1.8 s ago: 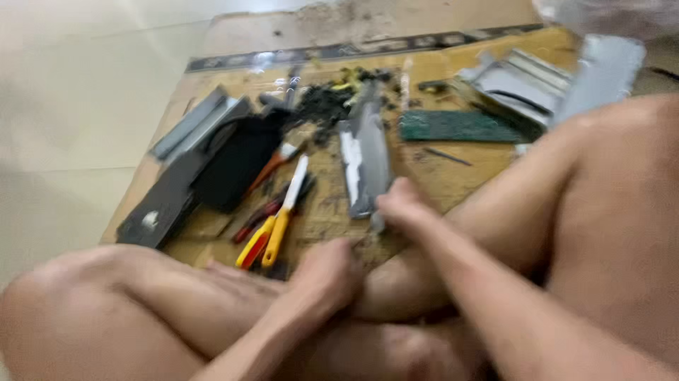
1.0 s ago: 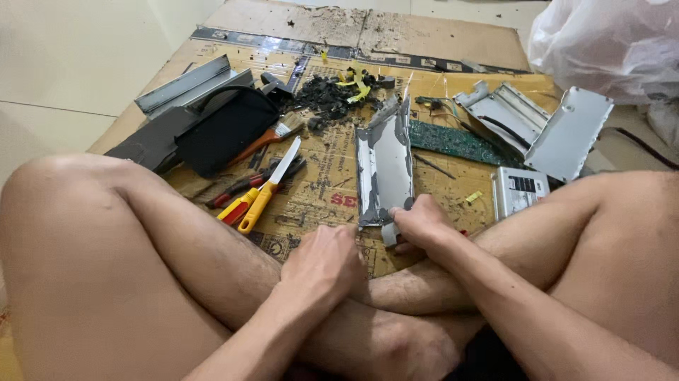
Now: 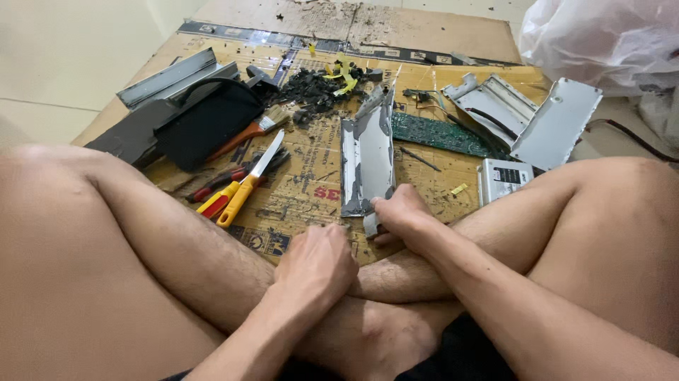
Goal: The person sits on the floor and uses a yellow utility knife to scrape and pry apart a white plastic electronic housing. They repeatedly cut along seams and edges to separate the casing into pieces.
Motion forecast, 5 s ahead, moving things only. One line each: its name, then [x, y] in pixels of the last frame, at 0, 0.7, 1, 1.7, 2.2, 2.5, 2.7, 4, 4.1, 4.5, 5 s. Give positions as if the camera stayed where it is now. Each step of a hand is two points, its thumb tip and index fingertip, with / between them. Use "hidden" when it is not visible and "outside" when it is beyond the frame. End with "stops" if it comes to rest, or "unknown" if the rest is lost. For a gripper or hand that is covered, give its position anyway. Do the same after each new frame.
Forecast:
long white housing piece with dark residue: [368, 159] [368, 157] [370, 156] [385, 152] [380, 153] [373, 147] [376, 156] [380, 151] [382, 150] [377, 154] [376, 153]
left hand: [340, 250]/[338, 257] [335, 242]/[350, 237] [348, 230]/[352, 239] [354, 195]/[365, 204] [341, 219]/[348, 222] [341, 208]/[348, 217] [342, 199]/[352, 211] [339, 225]/[355, 227] [340, 223]/[354, 221] [345, 225]/[357, 226] [352, 205]/[364, 211]
right hand: [374, 199]/[391, 207] [372, 199]/[380, 215] [374, 198]/[385, 214] [371, 189]/[393, 194] [374, 194]/[389, 198] [370, 194]/[387, 198] [371, 196]/[381, 201] [372, 193]/[389, 198] stops

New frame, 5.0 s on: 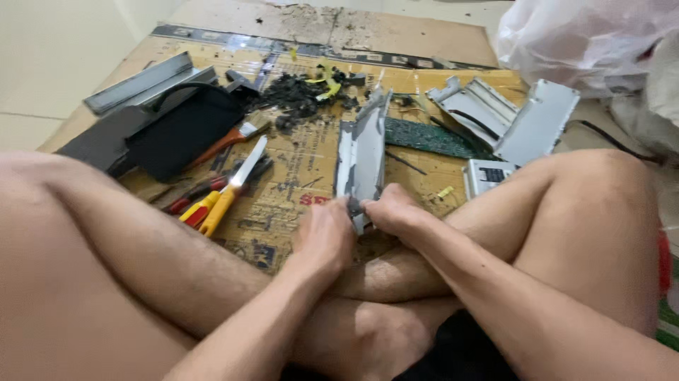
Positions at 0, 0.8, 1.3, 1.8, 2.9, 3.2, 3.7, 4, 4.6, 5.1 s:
left hand: [339, 211]/[352, 218] [335, 232]/[354, 232] [350, 231]/[358, 233] [345, 217]/[361, 220] [350, 220]/[357, 215] [358, 221]/[369, 216] [345, 215]/[350, 212] [352, 222]/[361, 221] [340, 232]/[344, 220] [343, 216]/[353, 220]

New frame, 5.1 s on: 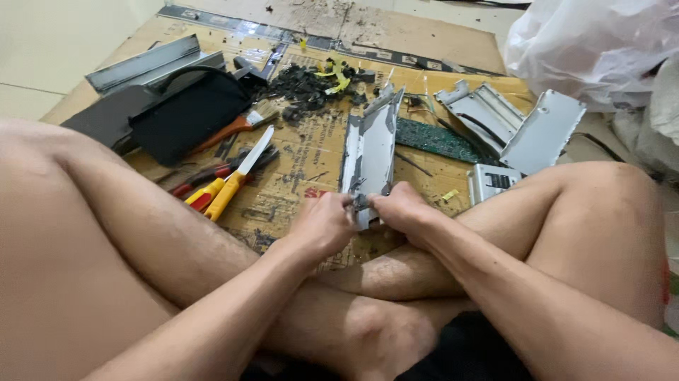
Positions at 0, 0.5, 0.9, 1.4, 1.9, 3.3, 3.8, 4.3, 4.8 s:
left hand: [352, 211]/[362, 215] [357, 217]/[369, 217] [361, 214]/[366, 211] [357, 211]/[362, 207] [356, 206]/[361, 203] [358, 209]/[362, 203] [354, 209]/[362, 207] [357, 204]/[363, 200] [362, 185]/[364, 185]

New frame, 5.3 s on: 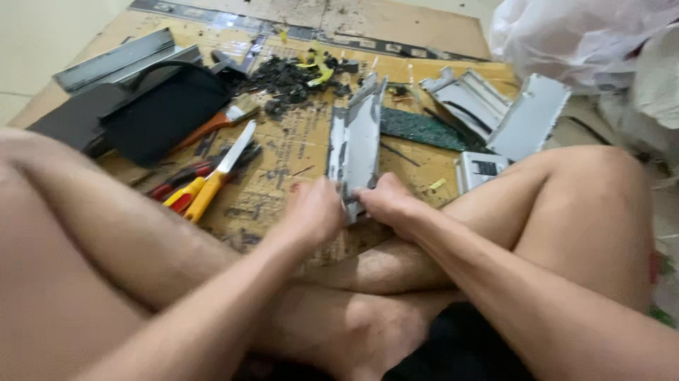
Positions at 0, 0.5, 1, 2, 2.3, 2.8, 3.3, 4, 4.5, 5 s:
left hand: [334, 210]/[332, 212] [324, 208]/[335, 219] [329, 209]/[337, 215] [339, 202]/[346, 207] [341, 212]/[335, 212] [346, 185]/[346, 193] [347, 198]/[340, 216] [331, 214]/[345, 208] [322, 210]/[333, 215] [331, 211]/[341, 206]

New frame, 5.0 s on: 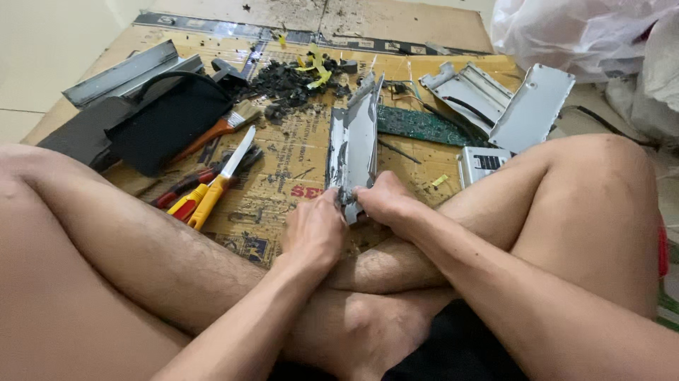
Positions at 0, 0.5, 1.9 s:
left hand: [330, 210]/[342, 205] [325, 206]/[341, 204] [316, 204]/[336, 213]

